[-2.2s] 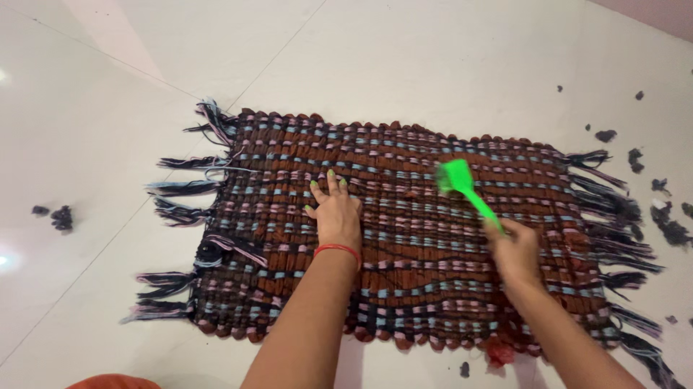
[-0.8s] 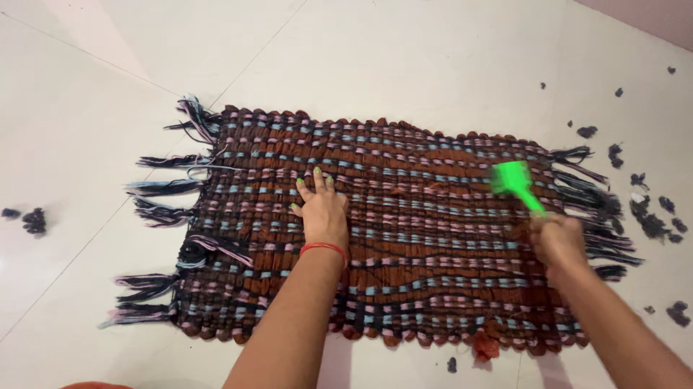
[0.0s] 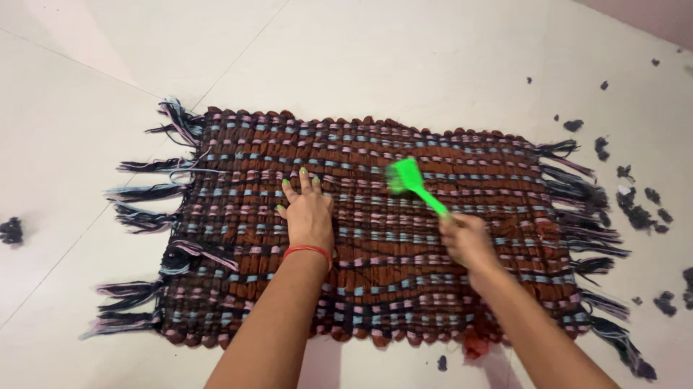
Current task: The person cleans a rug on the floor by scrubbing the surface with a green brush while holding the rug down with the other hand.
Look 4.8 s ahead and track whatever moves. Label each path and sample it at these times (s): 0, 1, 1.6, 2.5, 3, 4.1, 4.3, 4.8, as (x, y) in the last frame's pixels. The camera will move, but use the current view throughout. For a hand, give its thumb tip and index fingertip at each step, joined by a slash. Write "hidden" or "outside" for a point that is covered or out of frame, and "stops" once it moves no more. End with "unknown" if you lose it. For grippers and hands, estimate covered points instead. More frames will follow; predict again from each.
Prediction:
green scrub brush: (418, 188) (421, 200) (428, 164) (540, 191) (357, 180) (344, 169) (389, 179) (514, 176)
left hand: (311, 216)/(319, 192) (318, 216)/(317, 178) (313, 236)/(314, 185) (309, 227)/(313, 182) (313, 229)/(318, 194) (318, 243)/(315, 191) (313, 221)/(318, 179) (307, 225)/(315, 188)
right hand: (445, 220)/(439, 233) (451, 235)/(444, 246) (437, 211)/(429, 216) (537, 230)/(526, 235) (382, 207)/(378, 223) (362, 194)/(364, 210) (413, 206)/(411, 223) (522, 215)/(512, 213)

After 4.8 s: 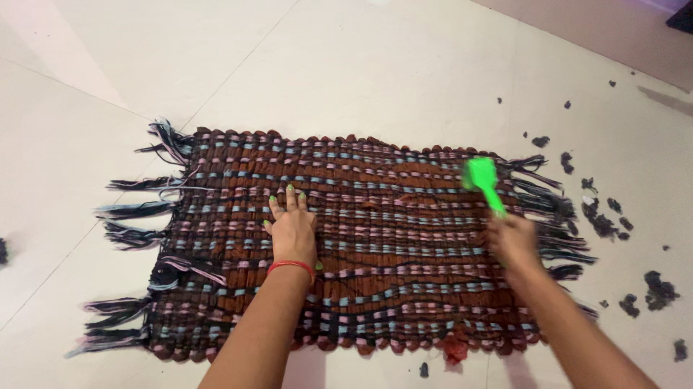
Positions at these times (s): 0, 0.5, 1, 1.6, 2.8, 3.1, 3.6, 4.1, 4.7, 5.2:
green scrub brush: (488, 188) (358, 200) (461, 204) (395, 225) (412, 241) (439, 242) (235, 266) (367, 259) (456, 258) (488, 263)
brown woven rug with fringes: (349, 244) (349, 244) (349, 244) (349, 244) (349, 244) (349, 244) (351, 249) (349, 247) (389, 249) (422, 246)
left hand: (296, 237)/(303, 202) (299, 234)/(306, 202) (294, 237)/(305, 215) (297, 238)/(308, 215) (316, 268)/(295, 192) (271, 235)/(259, 221) (172, 234)/(178, 232) (200, 253)/(179, 230) (288, 173)/(267, 160) (426, 248)/(400, 193)
right hand: (496, 224)/(487, 223) (385, 230)/(380, 242) (468, 240)/(458, 249) (420, 258)/(410, 266) (439, 269)/(436, 288) (454, 269)/(449, 286) (265, 293)/(266, 293) (395, 287)/(393, 291) (474, 291)/(468, 307) (507, 301)/(503, 319)

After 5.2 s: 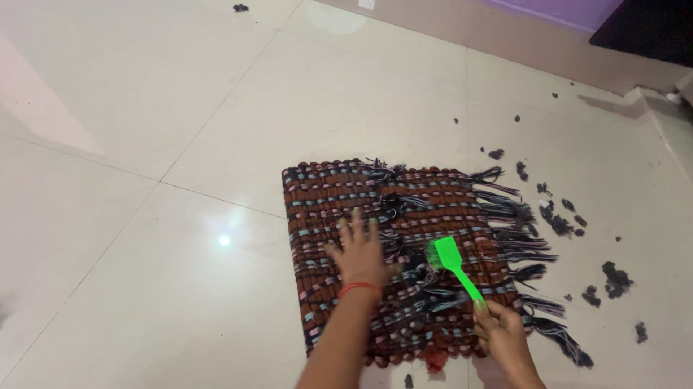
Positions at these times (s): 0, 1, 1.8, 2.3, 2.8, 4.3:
green scrub brush: (458, 271) (393, 253) (417, 238) (462, 250) (400, 208) (422, 210)
left hand: (398, 264)/(369, 217) (369, 311)/(343, 234) (394, 294)/(349, 234) (406, 318)/(367, 244) (398, 275)/(364, 239) (395, 289)/(359, 212)
right hand: (478, 304)/(476, 322) (417, 273)/(418, 273) (438, 266)/(437, 270) (482, 271)/(488, 273) (412, 232)/(412, 250) (440, 228)/(439, 243)

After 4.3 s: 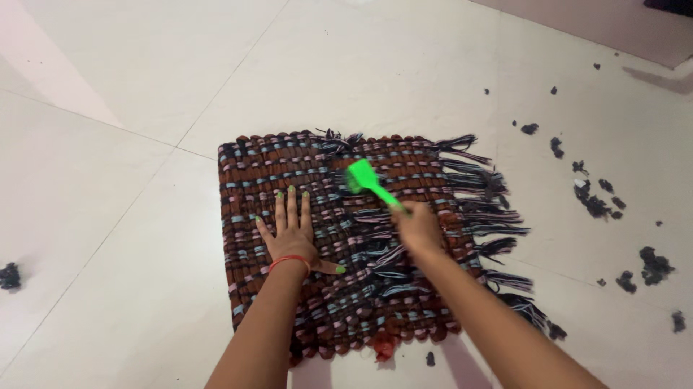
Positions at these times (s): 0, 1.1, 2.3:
green scrub brush: (375, 187) (390, 170) (386, 166)
right hand: (394, 207)/(394, 223) (395, 186)/(393, 203) (394, 194)/(393, 203)

